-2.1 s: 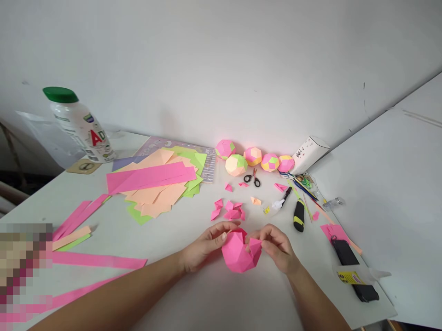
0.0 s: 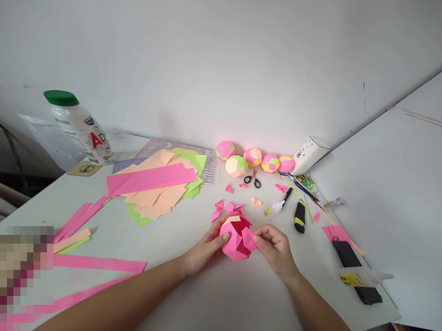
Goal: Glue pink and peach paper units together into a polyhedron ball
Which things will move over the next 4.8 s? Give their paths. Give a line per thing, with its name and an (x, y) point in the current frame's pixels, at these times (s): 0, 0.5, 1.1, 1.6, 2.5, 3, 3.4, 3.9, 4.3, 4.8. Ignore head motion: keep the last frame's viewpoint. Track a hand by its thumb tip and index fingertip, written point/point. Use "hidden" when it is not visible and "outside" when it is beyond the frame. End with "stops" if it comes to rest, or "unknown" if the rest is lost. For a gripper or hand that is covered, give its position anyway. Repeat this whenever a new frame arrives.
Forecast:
unfinished pink paper polyhedron ball: (236, 238) (236, 238) (235, 239) (235, 241) (235, 246) (235, 246) (235, 247) (235, 247) (237, 248) (240, 244)
small folded pink paper unit: (249, 239) (247, 239) (244, 242) (243, 243) (239, 246) (239, 247) (239, 247) (239, 248) (242, 249) (248, 244)
left hand: (229, 231)/(237, 215) (230, 231)/(237, 216) (232, 239)/(235, 215) (237, 244)/(237, 220) (232, 234)/(238, 223) (231, 233)/(238, 225) (232, 234)/(238, 225) (232, 234)/(238, 225) (234, 244)/(238, 223) (235, 246)/(239, 219)
right hand: (254, 236)/(255, 242) (253, 236)/(254, 242) (250, 240)/(252, 246) (249, 242)/(251, 248) (244, 246)/(245, 253) (243, 246)/(244, 255) (243, 246)/(245, 257) (242, 246)/(244, 258) (240, 248)/(241, 258) (246, 244)/(252, 258)

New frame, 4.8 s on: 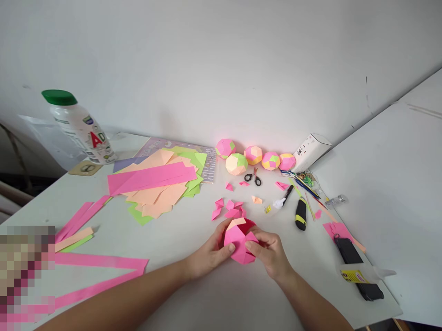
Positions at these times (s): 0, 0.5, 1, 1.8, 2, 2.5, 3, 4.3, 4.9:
unfinished pink paper polyhedron ball: (241, 241) (242, 238) (243, 239) (243, 238) (241, 235) (234, 225) (233, 226) (250, 244) (240, 245)
small folded pink paper unit: (249, 241) (251, 236) (252, 238) (251, 235) (248, 231) hidden hidden hidden hidden
left hand: (236, 243)/(239, 217) (239, 242)/(243, 222) (240, 246)/(244, 222) (237, 236)/(242, 224) (234, 230)/(243, 222) (223, 213)/(242, 217) (219, 211)/(247, 222) (236, 232)/(238, 235) (243, 242)/(228, 257)
right hand: (246, 241)/(253, 255) (249, 233)/(249, 242) (250, 233)/(252, 242) (249, 235)/(247, 243) (251, 234)/(250, 245) (253, 245)/(246, 238) (243, 245)/(235, 248) (262, 229)/(257, 232) (252, 244)/(244, 248)

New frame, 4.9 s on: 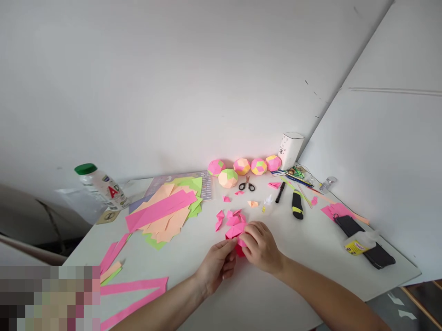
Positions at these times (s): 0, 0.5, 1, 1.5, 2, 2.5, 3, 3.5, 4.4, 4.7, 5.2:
small glue bottle with white nozzle and yellow label: (267, 204) (267, 204) (267, 204) (268, 204) (258, 201) (246, 212) (241, 218) (243, 217) stops
left hand: (237, 236)/(229, 254) (233, 234)/(227, 249) (234, 239)/(235, 252) (235, 235)/(238, 245) (237, 236)/(237, 247) (236, 236)/(239, 247) stops
right hand: (248, 238)/(242, 243) (255, 247)/(236, 224) (245, 232)/(237, 230) (268, 209)/(272, 195) (260, 202)/(261, 193) (245, 211)/(250, 206) (239, 213)/(244, 208) (239, 210)/(245, 206) (236, 208)/(242, 205) (236, 208)/(242, 203) (238, 205)/(244, 203)

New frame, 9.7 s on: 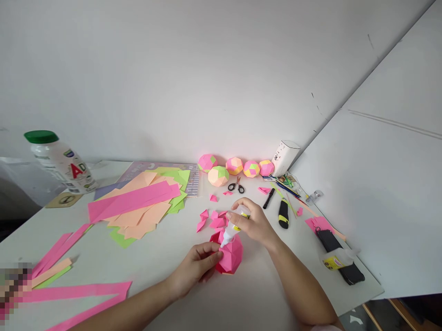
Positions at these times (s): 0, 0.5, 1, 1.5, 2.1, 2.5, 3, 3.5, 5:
unfinished pink paper polyhedron ball: (227, 252) (227, 252) (227, 252) (228, 252) (227, 253) (227, 253) (226, 253) (226, 250) (227, 272)
small glue bottle with white nozzle and yellow label: (235, 225) (236, 225) (238, 224) (237, 226) (238, 226) (238, 227) (238, 226) (249, 199) (240, 213)
left hand: (226, 251)/(224, 262) (225, 251)/(223, 262) (225, 251)/(225, 261) (225, 250)/(224, 261) (224, 251)/(224, 261) (225, 251)/(224, 261) (224, 250)/(224, 260) (223, 249)/(222, 259) (224, 268)/(225, 280)
right hand: (228, 215)/(234, 212) (229, 214)/(234, 212) (230, 215)/(235, 212) (229, 215)/(235, 212) (229, 216)/(235, 214) (231, 216)/(235, 214) (231, 216)/(236, 214) (254, 198)/(255, 201) (231, 279)/(232, 271)

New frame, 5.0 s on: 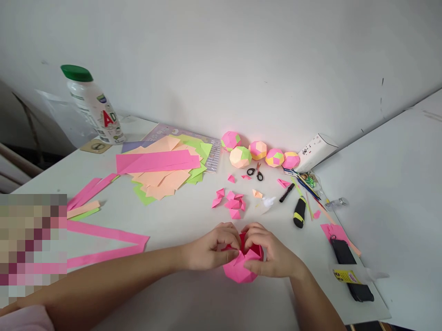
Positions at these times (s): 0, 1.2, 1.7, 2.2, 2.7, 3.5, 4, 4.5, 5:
left hand: (241, 254)/(239, 265) (240, 255)/(235, 268) (241, 259)/(239, 272) (244, 258)/(235, 270) (243, 249)/(232, 265) (240, 262)/(230, 266) (242, 247)/(234, 258) (244, 252)/(234, 262) (245, 251)/(238, 263)
right hand: (245, 267)/(247, 258) (246, 265)/(250, 265) (246, 267)/(249, 270) (242, 256)/(243, 257) (244, 249)/(244, 251) (250, 240)/(244, 238) (249, 239)/(244, 241) stops

